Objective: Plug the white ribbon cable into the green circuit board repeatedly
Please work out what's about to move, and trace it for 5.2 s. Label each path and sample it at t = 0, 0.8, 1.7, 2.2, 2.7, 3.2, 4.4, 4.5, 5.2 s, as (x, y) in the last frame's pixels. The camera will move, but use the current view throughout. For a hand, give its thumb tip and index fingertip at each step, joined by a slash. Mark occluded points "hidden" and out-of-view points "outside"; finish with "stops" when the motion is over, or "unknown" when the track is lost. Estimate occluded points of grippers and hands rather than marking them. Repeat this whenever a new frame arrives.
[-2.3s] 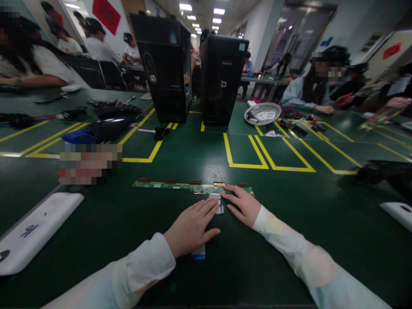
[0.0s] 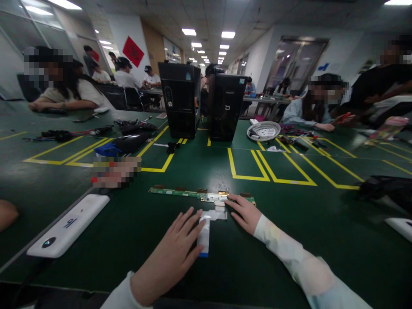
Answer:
long green circuit board: (202, 195) (219, 201) (339, 231) (340, 217) (341, 205) (347, 211) stops
white ribbon cable with blue tip: (206, 223) (226, 234) (321, 241) (320, 221) (319, 205) (290, 203) (193, 209) (178, 219) (166, 239)
left hand: (201, 246)/(209, 220) (167, 229)/(168, 212) (168, 229)/(168, 212) (168, 229)/(168, 211) (169, 229)/(167, 211) (169, 229)/(168, 212) outside (223, 295)/(221, 296) (157, 224)/(161, 213)
right hand: (233, 213)/(225, 202) (245, 232)/(235, 216) (351, 264)/(341, 246) unknown

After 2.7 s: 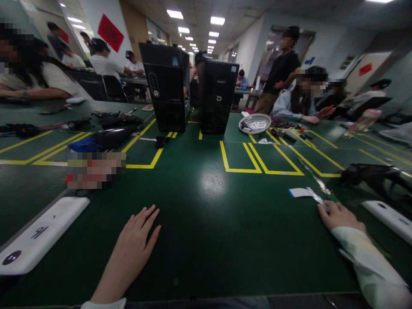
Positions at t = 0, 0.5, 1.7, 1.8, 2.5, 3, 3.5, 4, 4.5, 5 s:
long green circuit board: (326, 192) (333, 198) (333, 198) (333, 198) (333, 198) (330, 197) (322, 203) (285, 197) (217, 186) (193, 191)
white ribbon cable with blue tip: (306, 193) (281, 193) (186, 205) (170, 217) (157, 239) stops
left hand: (160, 228)/(158, 210) (160, 228)/(159, 211) outside (220, 291)/(217, 292) (147, 224)/(152, 213) (148, 225)/(151, 214) stops
right hand: (317, 202)/(321, 203) (296, 202)/(295, 195) (201, 210)/(199, 195) (188, 221)/(187, 203) (275, 181)/(281, 174) (313, 189)/(321, 191) (315, 210)/(317, 206) (284, 211)/(279, 197) (222, 202)/(218, 190) (202, 212)/(198, 194)

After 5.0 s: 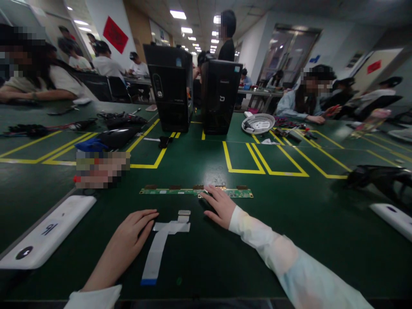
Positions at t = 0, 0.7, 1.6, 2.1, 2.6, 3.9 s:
white ribbon cable with blue tip: (161, 239) (166, 233) (212, 209) (210, 211) (210, 210) (205, 222)
left hand: (154, 225)/(157, 215) (167, 232)/(177, 218) (219, 230)/(220, 211) (223, 231)/(220, 210) (223, 229)/(220, 208) (214, 210)/(215, 200)
right hand: (205, 212)/(201, 194) (230, 208)/(224, 196) (227, 208)/(221, 196) stops

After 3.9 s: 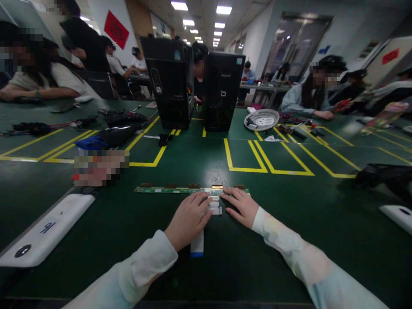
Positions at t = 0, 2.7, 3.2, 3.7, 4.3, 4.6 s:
long green circuit board: (192, 191) (342, 228) (346, 213) (349, 200) stops
white ribbon cable with blue tip: (203, 222) (318, 236) (321, 215) (322, 197) (303, 194) (256, 184)
right hand: (227, 208)/(220, 196) (350, 259)/(334, 247) unknown

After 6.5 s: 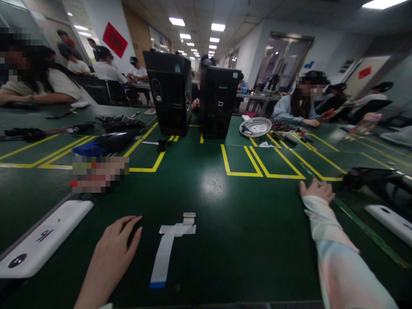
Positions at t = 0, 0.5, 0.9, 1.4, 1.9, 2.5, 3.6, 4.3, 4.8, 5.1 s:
long green circuit board: (337, 201) (339, 204) (326, 210) (306, 205) (271, 198) (231, 191) (192, 193) stops
white ribbon cable with blue tip: (167, 241) (167, 241) (167, 241) (167, 241) (167, 241) (167, 241) (167, 241) (186, 226) (208, 213) (209, 216)
left hand: (141, 231)/(139, 218) (140, 231)/(139, 218) (141, 230)/(139, 219) (141, 231)/(139, 218) (141, 230)/(139, 218) (141, 230)/(139, 218) (143, 230)/(143, 218) (206, 240)/(212, 224) (217, 229)/(222, 214) (217, 231)/(219, 215)
right hand: (303, 182)/(315, 180) (313, 190)/(325, 194) (308, 209)/(312, 203) (337, 229)/(346, 217) unknown

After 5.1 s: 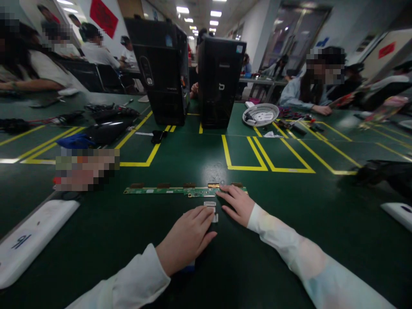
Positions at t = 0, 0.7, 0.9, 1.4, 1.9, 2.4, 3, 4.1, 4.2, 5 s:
left hand: (215, 233)/(218, 214) (217, 234)/(216, 209) (217, 233)/(216, 208) (216, 230)/(216, 206) (217, 228)/(217, 205) (218, 230)/(217, 205) (220, 230)/(216, 203) (217, 239)/(218, 217) stops
right hand: (223, 206)/(216, 194) (223, 206)/(217, 194) (223, 206)/(216, 194) (224, 206)/(216, 194) (224, 206)/(216, 194) (224, 207)/(216, 194) (225, 209)/(216, 193) (227, 215)/(216, 202) stops

